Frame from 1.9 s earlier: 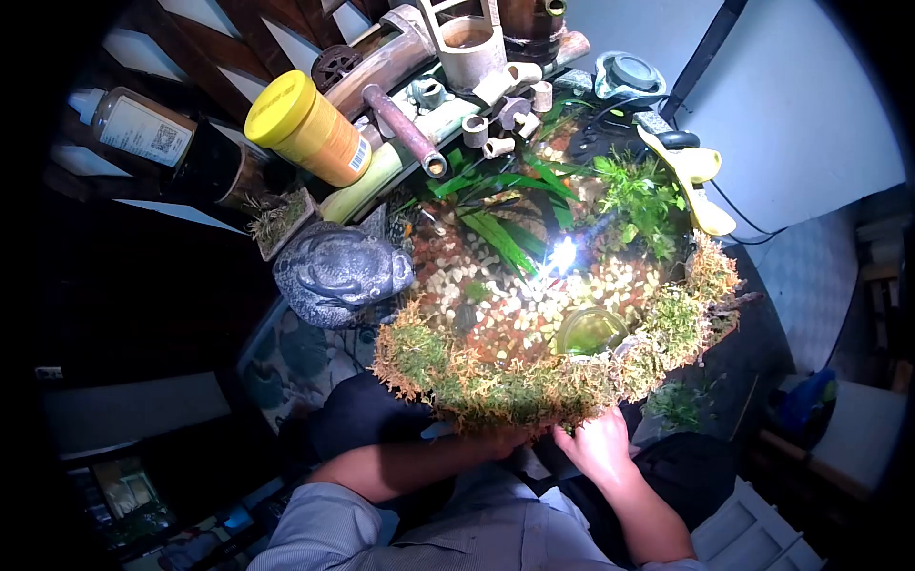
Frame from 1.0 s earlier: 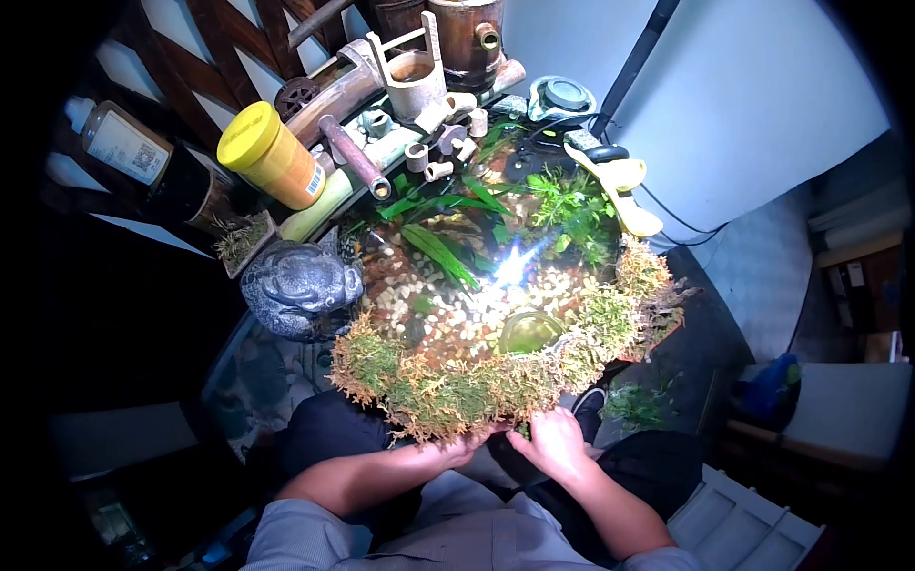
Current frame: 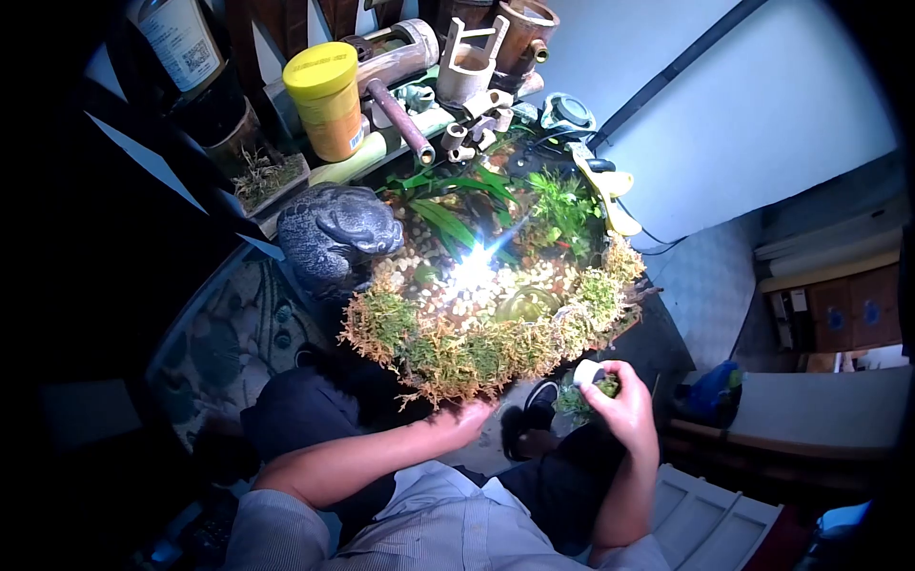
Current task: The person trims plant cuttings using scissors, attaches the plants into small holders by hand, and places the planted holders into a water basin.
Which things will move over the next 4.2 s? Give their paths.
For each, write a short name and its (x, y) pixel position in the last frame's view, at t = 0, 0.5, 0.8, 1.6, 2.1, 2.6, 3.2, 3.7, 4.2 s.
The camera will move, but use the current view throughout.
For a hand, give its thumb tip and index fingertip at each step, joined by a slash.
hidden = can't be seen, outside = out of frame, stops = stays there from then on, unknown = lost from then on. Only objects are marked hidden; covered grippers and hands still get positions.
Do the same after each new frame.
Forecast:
small white holder with green moss: (595, 378) (653, 345) (584, 262) hidden hidden hidden hidden hidden hidden
left hand: (488, 417)/(484, 411) (477, 420)/(476, 415) (473, 420)/(472, 417) (471, 430)/(477, 418) (475, 430)/(474, 424) (471, 438)/(467, 434) (465, 440)/(461, 438) stops
right hand: (586, 388)/(604, 374) (651, 364)/(653, 331) (577, 288)/(579, 254) (395, 246)/(421, 240) (372, 229)/(379, 227) (358, 222)/(357, 226) (361, 223)/(359, 226) (356, 223)/(358, 224) (373, 214)/(365, 206)

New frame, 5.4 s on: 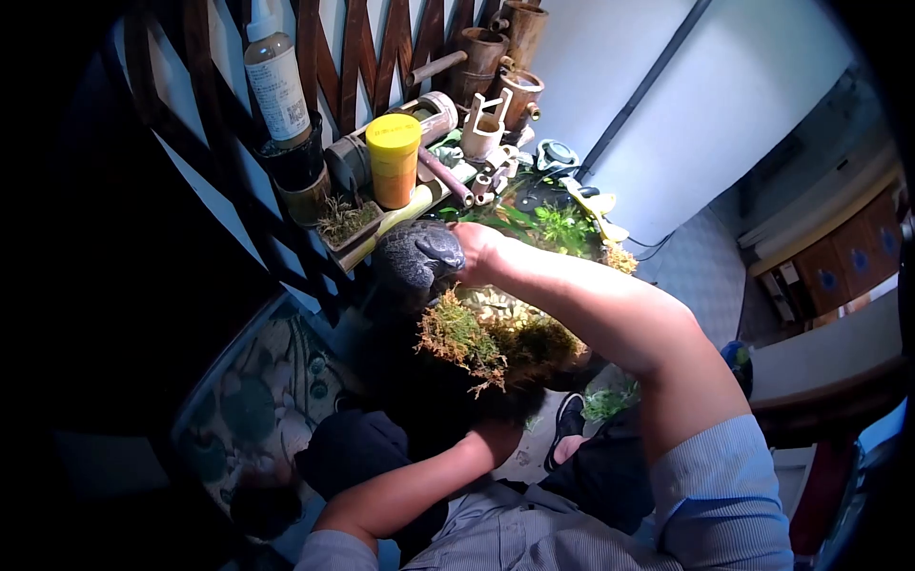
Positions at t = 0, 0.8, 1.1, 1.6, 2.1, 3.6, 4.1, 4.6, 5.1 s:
small green leaf scrap: hidden hidden hidden hidden hidden hidden hidden (522, 264) (592, 238)
left hand: (514, 436)/(513, 430) (485, 454)/(481, 435) (471, 444)/(460, 428) (439, 399)/(427, 404) (435, 399)/(420, 400) (506, 454)/(513, 434) (507, 455)/(514, 437) (514, 459)/(517, 438) (515, 459)/(516, 437)
right hand: (439, 267)/(436, 257) (623, 292)/(620, 269) (650, 361)/(651, 346) (629, 384)/(628, 367) (627, 382)/(627, 364) (487, 290)/(484, 282) (476, 280)/(481, 278) (526, 256)/(528, 265) (604, 222)/(593, 233)

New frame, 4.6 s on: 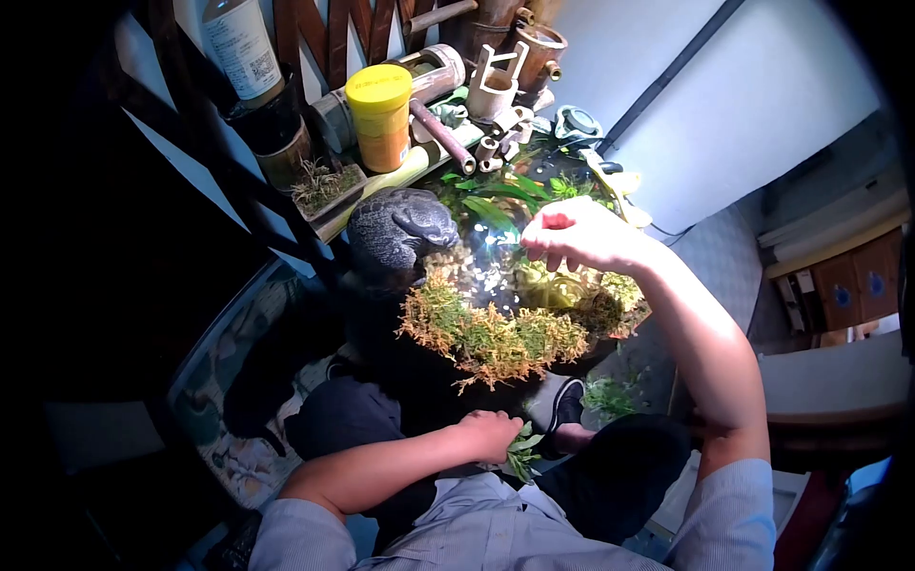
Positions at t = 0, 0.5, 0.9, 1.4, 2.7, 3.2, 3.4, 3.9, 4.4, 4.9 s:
black holder with leafy green plant: (520, 450) (519, 447) (514, 441) (526, 420) (555, 413) (556, 416) (560, 414) (562, 434) (566, 419) (568, 434)
small green leaf scrap: (526, 246) (612, 224) (700, 263) hidden hidden hidden hidden hidden hidden hidden
left hand: (501, 453)/(507, 430) (502, 453)/(506, 428) (498, 450)/(502, 423) (529, 440)/(535, 416) (546, 442)/(557, 412) (534, 434)/(550, 399) (531, 431)/(552, 400) (539, 425)/(566, 417) (532, 433)/(557, 405) (538, 449)/(563, 429)
right hand: (532, 237)/(533, 247) (628, 207)/(614, 219) (730, 231)/(694, 246) (712, 403)/(719, 398) (560, 434)/(563, 411) (589, 422)/(586, 414) (615, 415)/(612, 411) (591, 419)/(583, 398) (601, 422)/(610, 402) (554, 455)/(561, 412)

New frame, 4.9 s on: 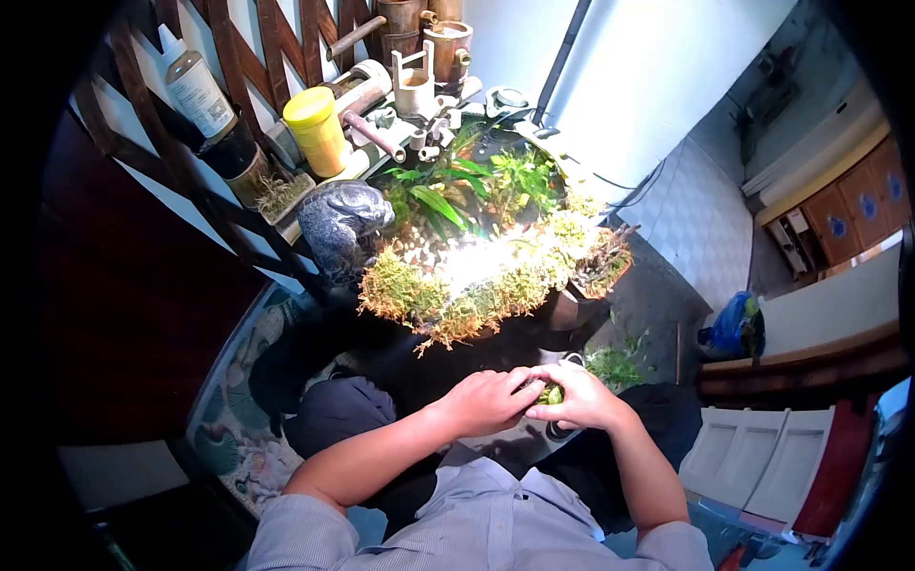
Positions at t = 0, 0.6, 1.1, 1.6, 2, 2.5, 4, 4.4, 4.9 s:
black holder with leafy green plant: (545, 393) (547, 393) (560, 367) (582, 313) (574, 323) (573, 330) (614, 198) (442, 184) (406, 228)
left hand: (518, 413)/(538, 387) (522, 414)/(543, 378) (518, 387)/(522, 348) unknown
right hand: (533, 415)/(535, 372) (547, 409)/(534, 379) (567, 387)/(556, 348) (594, 332)/(574, 302) (586, 337)/(573, 315) (585, 340)/(575, 323) (635, 191)/(584, 185) (447, 189)/(463, 182) (404, 249)/(434, 233)

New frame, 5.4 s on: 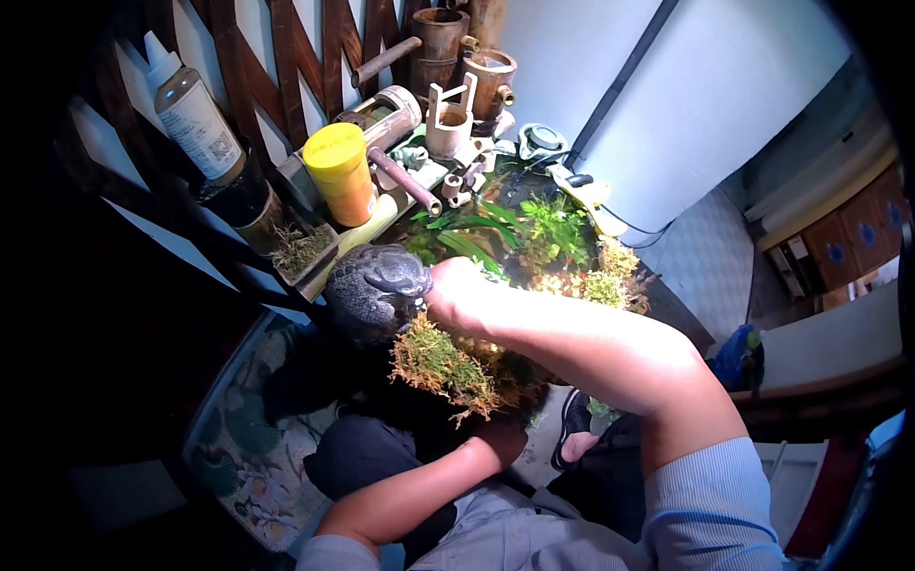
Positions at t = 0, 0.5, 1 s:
right hand: (439, 304)/(437, 295) (428, 302)/(431, 296) (406, 310)/(409, 306)

